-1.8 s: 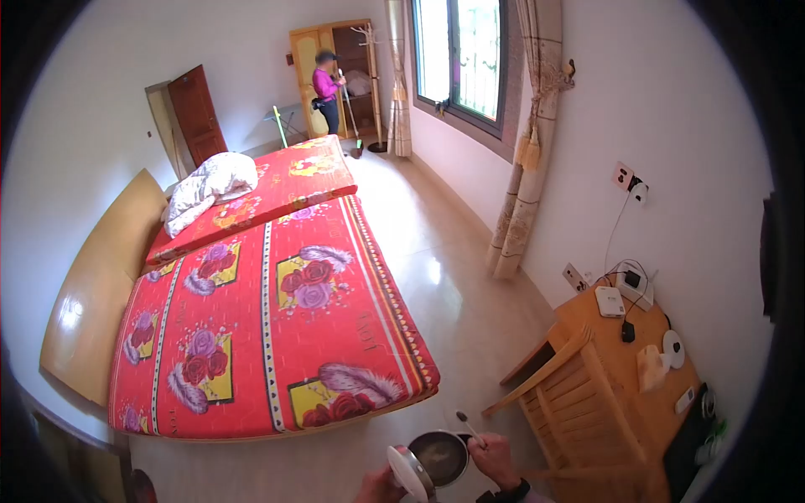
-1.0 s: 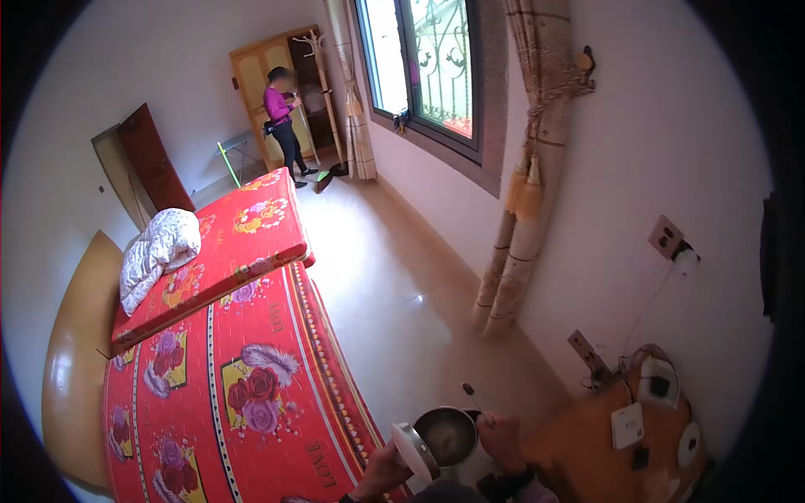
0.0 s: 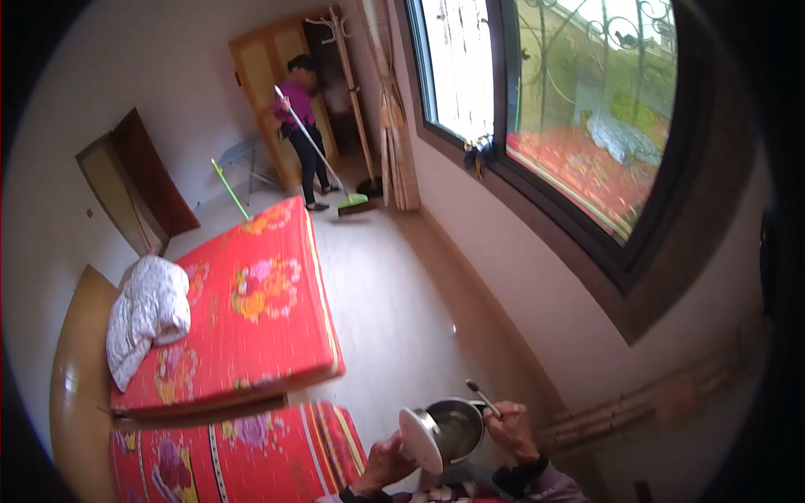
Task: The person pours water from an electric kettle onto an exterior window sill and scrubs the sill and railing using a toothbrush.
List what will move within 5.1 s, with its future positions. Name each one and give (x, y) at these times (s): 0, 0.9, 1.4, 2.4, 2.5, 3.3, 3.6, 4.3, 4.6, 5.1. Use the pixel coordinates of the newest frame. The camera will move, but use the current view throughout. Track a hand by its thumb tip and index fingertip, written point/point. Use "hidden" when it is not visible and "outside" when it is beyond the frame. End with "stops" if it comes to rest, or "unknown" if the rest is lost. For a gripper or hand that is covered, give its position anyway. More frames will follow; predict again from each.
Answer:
pink electric kettle: (450, 431) (390, 184) (391, 147) (377, 146) (377, 146) (426, 102) (441, 103) (453, 119) (453, 118) (451, 108)
white toothbrush: (484, 399) (415, 163) (476, 142) (452, 133) (453, 136) (457, 192) (449, 208) (425, 260) (378, 291) (435, 279)
blue patterned cloth: (478, 155) (478, 155) (474, 154) (437, 154) (439, 157) (444, 207) (443, 219) (431, 259) (387, 292) hidden
left hand: (429, 454)/(418, 426) (376, 190)/(374, 183) (379, 153)/(378, 150) (367, 148)/(364, 145) (367, 147)/(365, 145) (408, 94)/(413, 87) (423, 91)/(426, 85) (440, 103)/(440, 102) stops
right hand: (490, 411)/(494, 416) (415, 167)/(416, 170) (474, 147)/(483, 135) (445, 136)/(448, 137) (445, 139)/(449, 140) (448, 190)/(449, 196) (441, 204)/(442, 211) (423, 251)/(420, 257) (380, 281)/(375, 288) (421, 275)/(426, 280)

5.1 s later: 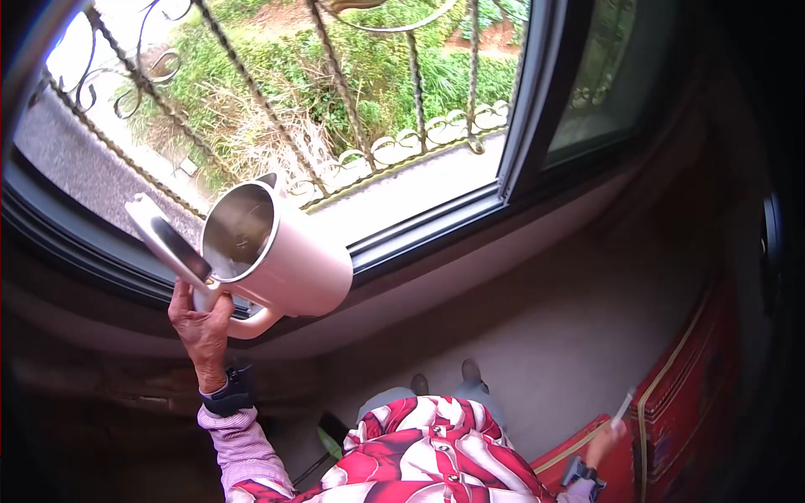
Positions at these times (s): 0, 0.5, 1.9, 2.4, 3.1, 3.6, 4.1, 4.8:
pink electric kettle: (274, 255) (267, 246) (268, 257) (269, 232) (274, 211) (283, 193) (282, 191) (276, 203)
white toothbrush: (621, 410) (388, 265) (375, 182) (397, 176) (409, 186) (412, 187) (401, 188) (355, 189)
left hand: (223, 289)/(207, 263) (232, 287)/(209, 279) (228, 312)/(211, 311) (227, 279)/(205, 269) (230, 239)/(207, 222) (244, 206)/(220, 191) (245, 202)/(225, 186) (237, 220)/(216, 209)
right hand: (611, 427)/(618, 421) (373, 280)/(377, 258) (407, 193)/(388, 180) (435, 194)/(416, 179) (445, 201)/(431, 189) (449, 199)/(436, 189) (436, 197)/(422, 189) (384, 201)/(379, 197)

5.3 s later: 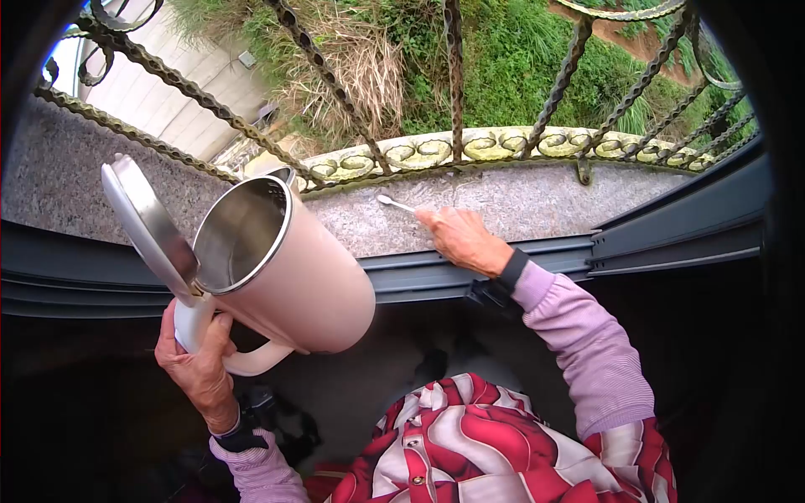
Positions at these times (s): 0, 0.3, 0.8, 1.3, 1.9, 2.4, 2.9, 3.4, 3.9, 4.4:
pink electric kettle: (284, 270) (272, 272) (273, 284) (275, 288) (275, 280) (281, 286) (283, 290) (282, 291) (280, 287) (264, 275)
white toothbrush: (400, 206) (433, 190) (414, 184) (358, 226) (417, 188) (535, 188) (501, 191) (523, 207) (482, 239) (451, 225)
left hand: (224, 314)/(197, 290) (221, 333)/(197, 314) (225, 352)/(206, 343) (226, 356)/(207, 346) (227, 344)/(204, 335) (222, 345)/(200, 332) (221, 347)/(201, 333) (220, 350)/(201, 336) (224, 350)/(201, 338) (211, 343)/(182, 322)
right hand: (438, 231)/(422, 216) (473, 212)/(455, 196) (443, 199)/(432, 192) (403, 231)/(383, 224) (460, 210)/(444, 196) (550, 223)/(548, 210) (518, 229)/(519, 214) (547, 247)/(541, 226) (527, 253)/(511, 245) (501, 245)/(483, 233)

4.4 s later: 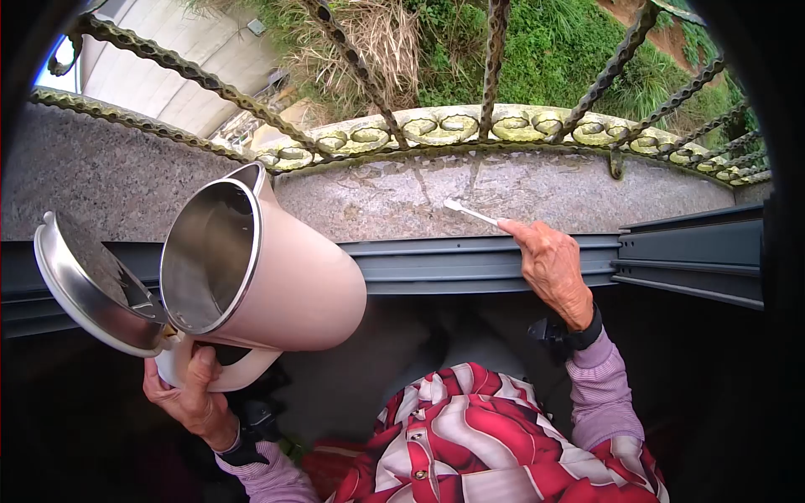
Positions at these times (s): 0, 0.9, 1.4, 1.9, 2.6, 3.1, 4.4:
pink electric kettle: (259, 270) (244, 276) (238, 283) (244, 279) (241, 276) (232, 286) (224, 295)
white toothbrush: (474, 214) (412, 202) (432, 192) (388, 207) (299, 193) (352, 171) (381, 169)
left hand: (201, 351)/(170, 326) (180, 341)/(147, 307) (171, 339)/(144, 307) (180, 330)/(157, 310) (181, 343)/(161, 324) (190, 357)/(166, 339) (183, 366)/(164, 338)
right hand: (528, 240)/(509, 226) (462, 226)/(439, 206) (476, 221)/(463, 204) (421, 182)/(410, 187) (330, 204)/(334, 202) (388, 188)/(385, 174) (422, 180)/(419, 176)

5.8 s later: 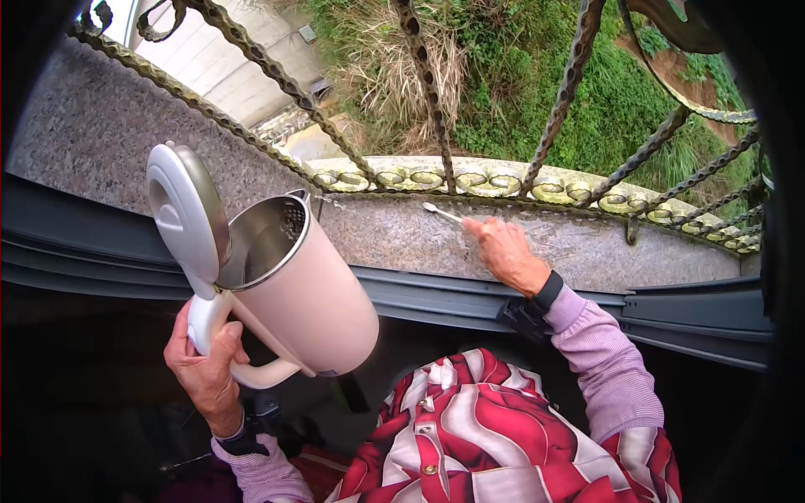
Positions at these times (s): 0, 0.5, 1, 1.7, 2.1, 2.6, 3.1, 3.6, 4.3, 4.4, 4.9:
white toothbrush: (445, 215) (419, 210) (427, 205) (364, 200) (351, 199) (341, 198) (407, 204) (479, 212) (530, 222) (488, 221) (519, 228)
left hand: (232, 322)/(213, 294) (234, 343)/(210, 313) (238, 350)/(209, 319) (241, 352)/(213, 324) (242, 356)/(212, 328) (241, 357)/(212, 332) (242, 361)/(211, 335) stops
right hand: (481, 237)/(474, 228) (455, 233)/(446, 221) (465, 231)/(451, 212) (395, 214)/(391, 208) (376, 212)/(375, 207) (364, 211)/(369, 210) (444, 226)/(430, 209) (519, 239)/(504, 220) (553, 256)/(542, 236) (520, 252)/(508, 232) (544, 251)/(539, 243)

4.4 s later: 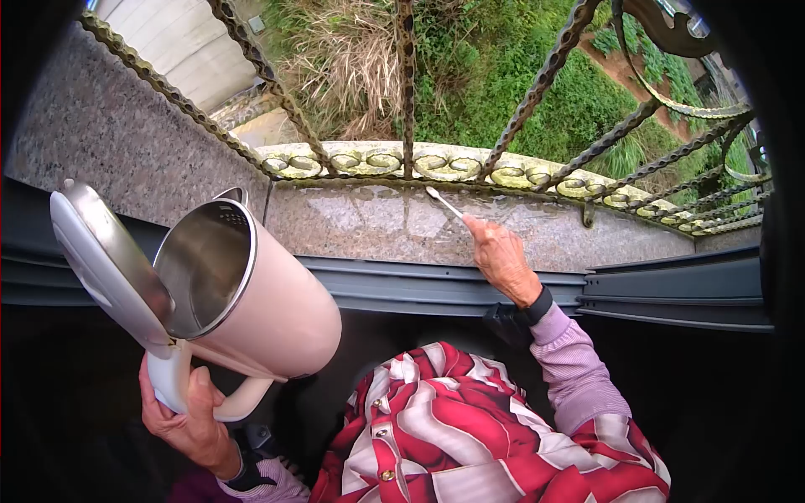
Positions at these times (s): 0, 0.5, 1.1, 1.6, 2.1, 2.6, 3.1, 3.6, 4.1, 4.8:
pink electric kettle: (248, 292) (241, 292) (239, 299) (250, 299) (249, 291) (255, 295) (253, 297) (255, 292) (269, 281) (280, 274)
white toothbrush: (448, 205) (480, 212) (505, 210) (522, 215) (530, 215) (498, 208) (492, 214) (508, 232) stops
left hand: (197, 371)/(161, 340) (195, 377)/(159, 347) (200, 386)/(160, 355) (199, 375)/(162, 343) (193, 372)/(163, 343) (194, 375)/(165, 347) (194, 376)/(165, 347) (198, 359)/(165, 325) (198, 334)/(161, 287) (203, 302)/(170, 251)
right hand: (483, 235)/(469, 216) (506, 233)/(501, 225) (527, 247)/(520, 227) (541, 247)/(536, 233) (549, 245)/(542, 227) (525, 235)/(520, 225) (521, 244)/(514, 229) (534, 267)/(530, 251) stops

